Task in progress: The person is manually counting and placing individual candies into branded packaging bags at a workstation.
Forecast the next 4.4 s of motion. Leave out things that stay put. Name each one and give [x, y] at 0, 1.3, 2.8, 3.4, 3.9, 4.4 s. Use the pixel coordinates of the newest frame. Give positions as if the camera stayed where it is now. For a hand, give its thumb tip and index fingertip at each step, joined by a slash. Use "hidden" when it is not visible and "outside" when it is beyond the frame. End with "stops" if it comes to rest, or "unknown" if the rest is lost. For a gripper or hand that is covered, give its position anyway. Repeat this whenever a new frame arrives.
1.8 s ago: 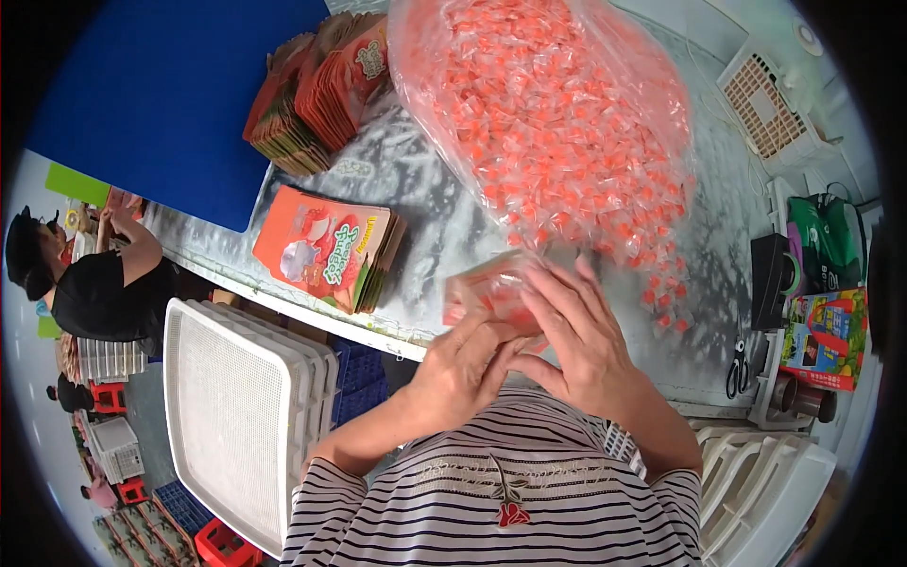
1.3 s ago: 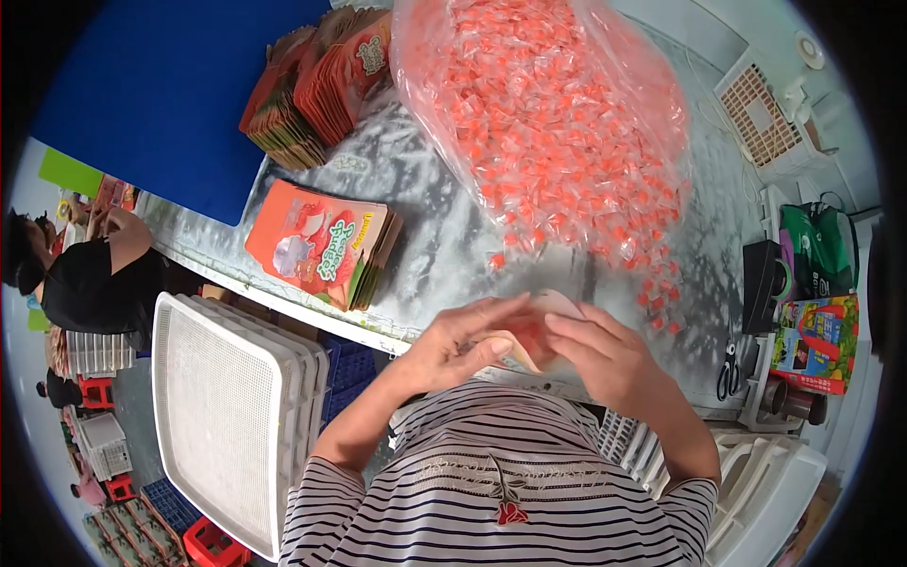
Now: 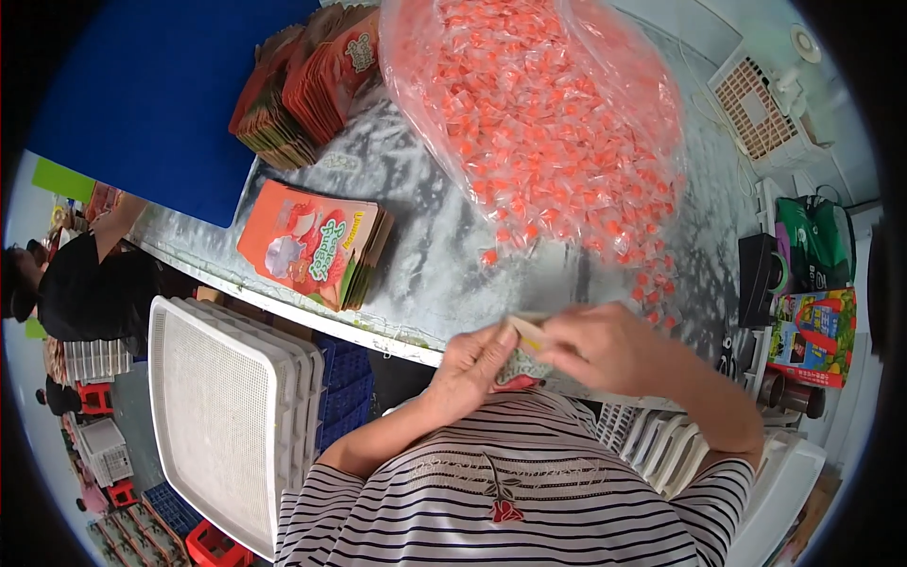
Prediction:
orange Peeled Fudge pouch: [522, 354] [513, 345] [494, 310] [338, 270] [172, 324] [178, 307]
left hand: [512, 335]/[533, 333] [497, 320]/[503, 309] [424, 303]/[440, 322] [301, 338]/[325, 311] [173, 357]/[180, 345] [181, 335]/[171, 361]
right hand: [556, 372]/[560, 359] [549, 312]/[543, 302] [546, 256]/[530, 255] [391, 194]/[381, 198] [315, 277]/[310, 273] [564, 262]/[553, 263]

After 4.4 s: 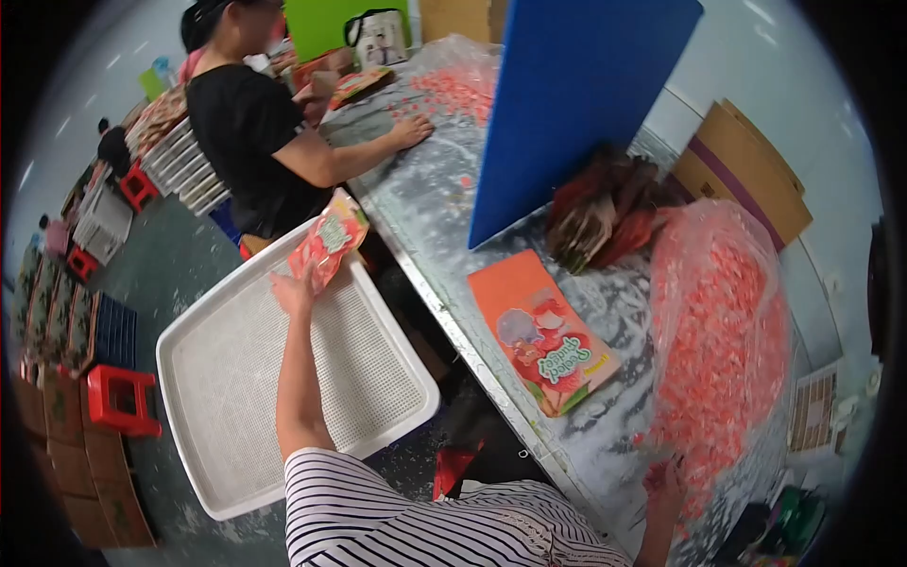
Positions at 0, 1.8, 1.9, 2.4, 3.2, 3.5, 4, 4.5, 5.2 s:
white plastic crate with clip-on fan: [818, 411] [831, 428] [830, 427] [828, 422] stops
left hand: [310, 265]/[274, 271] [575, 441]/[588, 419] [574, 442]/[588, 420] [566, 440]/[584, 418] [559, 443]/[575, 412] [561, 443]/[577, 414] [554, 439]/[572, 412] [553, 439]/[570, 413] [561, 440]/[576, 416]
right hand: [672, 465]/[663, 461] [791, 460]/[792, 465] [796, 456]/[799, 462] [804, 452]/[812, 453] [797, 442]/[811, 435] [802, 441]/[811, 445] [833, 443]/[820, 456] [830, 452]/[822, 458] [828, 463]/[823, 464]

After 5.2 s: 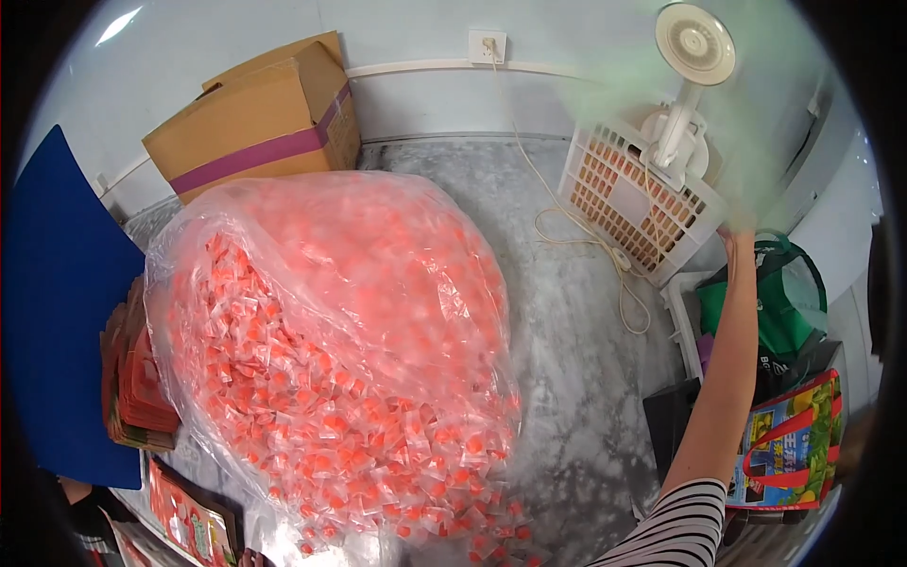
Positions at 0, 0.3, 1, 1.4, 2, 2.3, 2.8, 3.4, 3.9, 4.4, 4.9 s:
orange Peeled Fudge pouch: [190, 516] [190, 516] [190, 516] [190, 516] [188, 516] [180, 522] [286, 565] outside outside outside outside
left hand: outside/[259, 557] outside/[257, 557] outside/[268, 558] outside/[272, 551] [239, 548]/[212, 530] [226, 558]/[208, 543] outside outside outside outside outside
right hand: [729, 193]/[723, 199] [725, 197]/[724, 206] [726, 220]/[725, 229] [650, 298]/[653, 293] [510, 537]/[504, 523] outside/[392, 561] outside outside outside outside [472, 554]/[477, 537]

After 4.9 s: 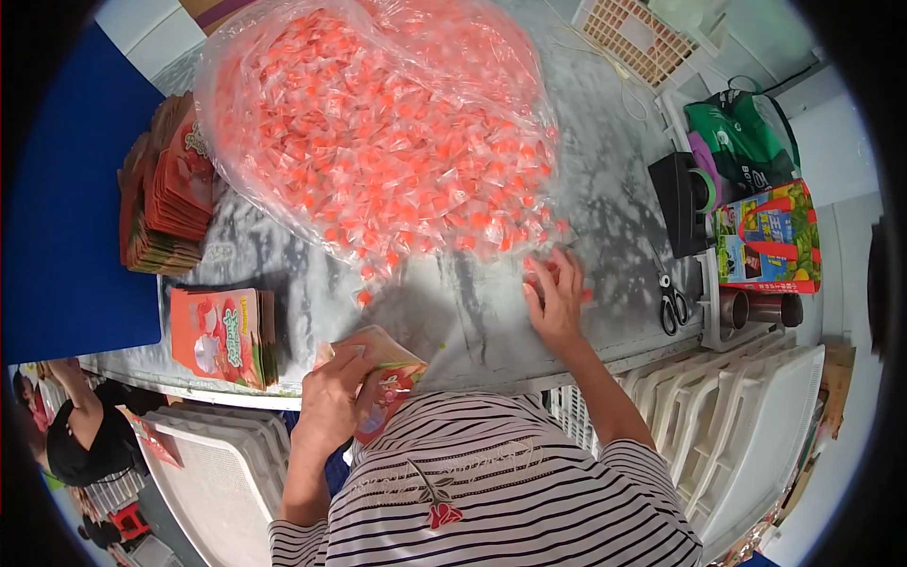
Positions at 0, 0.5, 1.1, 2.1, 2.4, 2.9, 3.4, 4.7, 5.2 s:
orange Peeled Fudge pouch: [376, 378] [349, 395] [358, 400] [365, 370] [356, 378] [365, 376] [387, 378] stops
handful of wrapped red candies: [556, 281] [486, 313] [478, 314] [408, 308] [399, 320] hidden hidden hidden hidden
handful of wrapped red candies: hidden hidden hidden hidden hidden hidden [528, 254] [525, 300] [555, 299]
left hand: [376, 376]/[370, 371] [346, 391]/[339, 383] [353, 397]/[344, 386] [412, 384]/[408, 368] [409, 382]/[408, 371] [416, 395]/[412, 390] [386, 382]/[378, 375] [387, 379]/[378, 376] [391, 383]/[385, 379]
right hand: [525, 288]/[531, 262] [570, 294]/[575, 270] [469, 336]/[478, 285] [384, 301]/[382, 284] [394, 328]/[392, 294] [413, 410]/[415, 381] [525, 264]/[532, 235] [521, 327]/[524, 285] [532, 299]/[534, 290]

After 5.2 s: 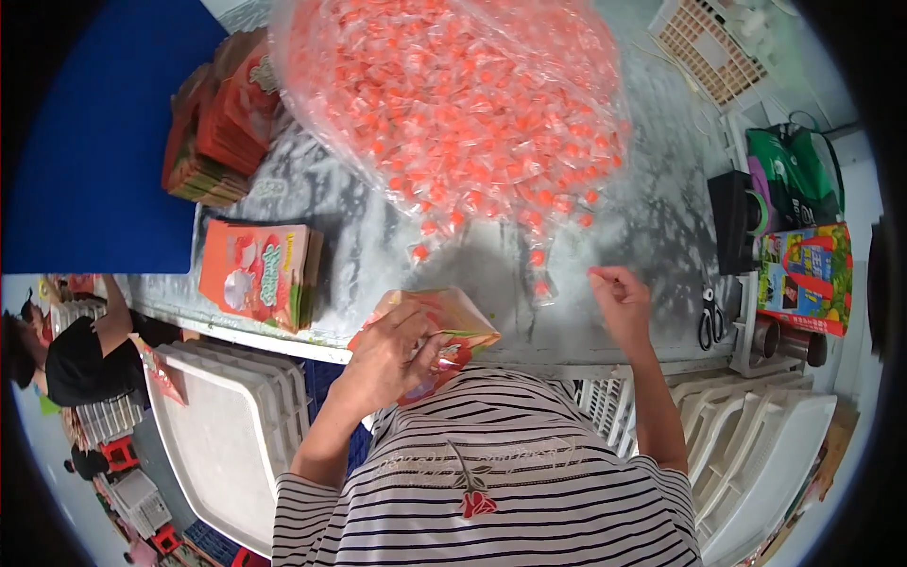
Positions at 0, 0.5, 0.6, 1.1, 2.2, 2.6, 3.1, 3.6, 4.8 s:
orange Peeled Fudge pouch: [432, 335] [407, 337] [399, 338] [431, 331] [435, 336] [435, 335] [433, 332] [397, 346] [435, 349]
handful of wrapped red candies: [609, 288] [455, 294] [442, 288] hidden hidden hidden hidden hidden hidden
handful of wrapped red candies: hidden hidden hidden hidden [554, 288] [555, 284] [565, 273] [460, 297] hidden
left hand: [439, 343]/[433, 337] [450, 356]/[451, 347] [447, 354]/[449, 346] [441, 352]/[437, 344] [432, 349]/[424, 343] [433, 348]/[425, 342] [437, 345]/[428, 341] [467, 358]/[466, 344] [454, 330]/[452, 288]
right hand: [587, 284]/[590, 276] [442, 292]/[449, 267] [434, 296]/[440, 276] [501, 285]/[504, 269] [590, 242]/[590, 230] [556, 298]/[568, 253] [542, 273]/[546, 259] [452, 304]/[466, 283] [466, 362]/[462, 338]

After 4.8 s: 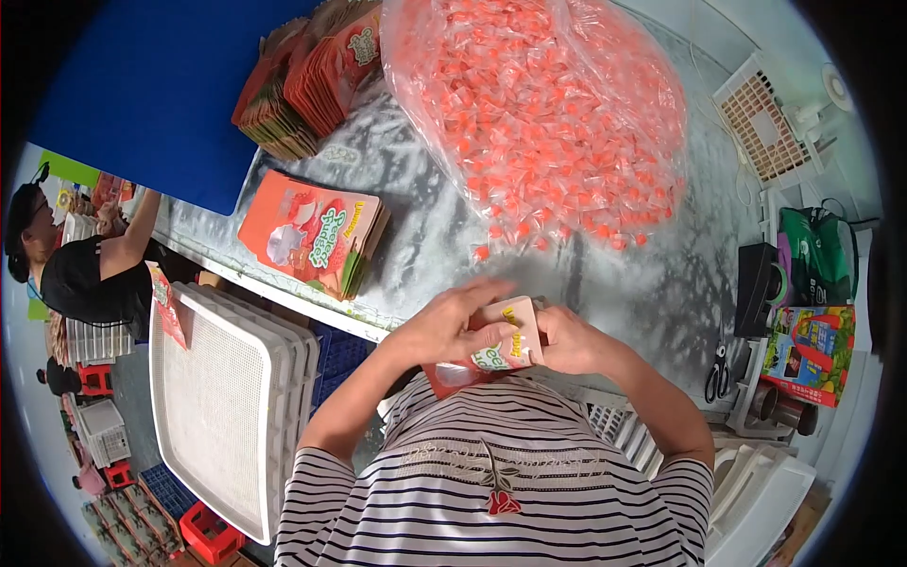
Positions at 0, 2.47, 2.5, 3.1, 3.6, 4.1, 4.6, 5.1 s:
orange Peeled Fudge pouch: [485, 344] [504, 323] [505, 324] [497, 319] [482, 321] [478, 320] [473, 282] [482, 310]
left hand: [511, 329]/[515, 290] [478, 287]/[484, 280] [483, 291]/[488, 285] [462, 277]/[479, 305] [461, 287]/[472, 272] [459, 289]/[468, 273] [438, 314]/[455, 275] [457, 318]/[469, 286]
right hand: [511, 362]/[508, 340] [537, 291]/[531, 288] [536, 292]/[529, 290] [533, 285]/[523, 277] [518, 283]/[507, 270] [511, 285]/[501, 276] [540, 292]/[543, 254] [521, 295]/[510, 289]

